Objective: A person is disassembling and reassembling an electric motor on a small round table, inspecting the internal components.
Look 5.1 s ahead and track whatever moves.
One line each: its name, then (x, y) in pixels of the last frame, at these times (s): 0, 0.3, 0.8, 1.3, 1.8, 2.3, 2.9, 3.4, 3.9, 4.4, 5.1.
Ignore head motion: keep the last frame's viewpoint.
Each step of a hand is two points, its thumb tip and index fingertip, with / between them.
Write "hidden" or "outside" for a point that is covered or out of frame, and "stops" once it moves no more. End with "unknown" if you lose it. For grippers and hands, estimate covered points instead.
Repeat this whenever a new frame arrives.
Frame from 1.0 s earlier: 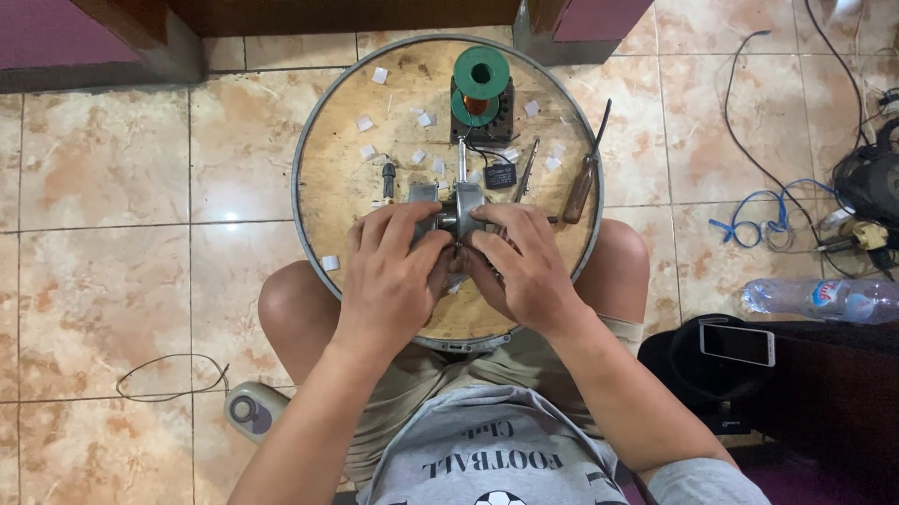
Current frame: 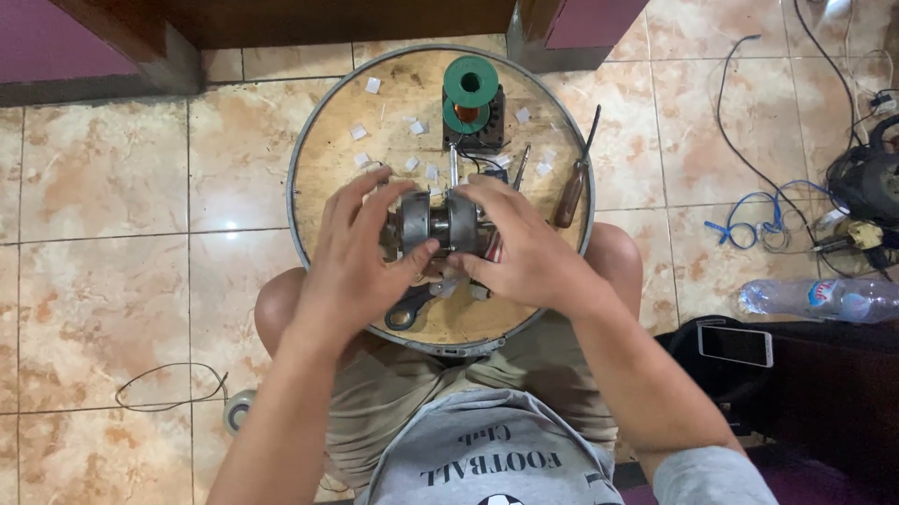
silver electric motor with shaft: (438, 224) (430, 242) (429, 232) (418, 231) (414, 220) (407, 217) (414, 227) (424, 236) (420, 235) (419, 229) (425, 223)
left hand: (436, 243)/(410, 186) (435, 284)/(415, 199) (425, 275)/(411, 195) (436, 271)/(398, 200) (439, 263)/(391, 191) (434, 258)/(386, 186) (436, 266)/(390, 190) (445, 268)/(406, 196) (427, 261)/(404, 193) (425, 257)/(403, 189) (429, 251)/(407, 212)
right hand: (462, 261)/(458, 186) (454, 276)/(446, 206) (456, 259)/(441, 188) (487, 230)/(484, 192) (533, 205)/(535, 190) (520, 202)/(525, 180) (525, 201)/(521, 195) (527, 190)/(545, 168) (426, 211)/(445, 176) (431, 193)/(455, 206) (443, 205)/(450, 181)

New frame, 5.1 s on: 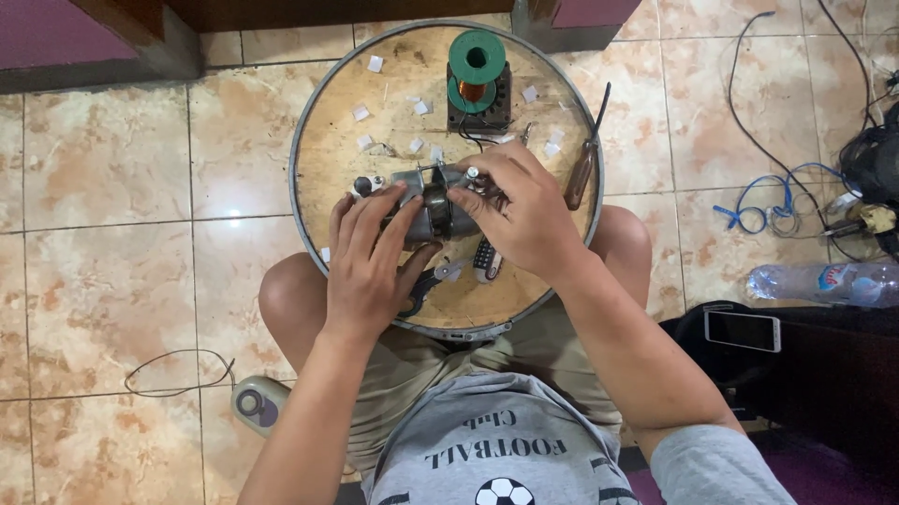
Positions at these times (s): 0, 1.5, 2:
left hand: (438, 235)/(417, 194) (415, 261)/(397, 251) (442, 256)/(438, 240)
right hand: (454, 186)/(461, 161) (482, 238)/(492, 214) (450, 256)/(452, 225)

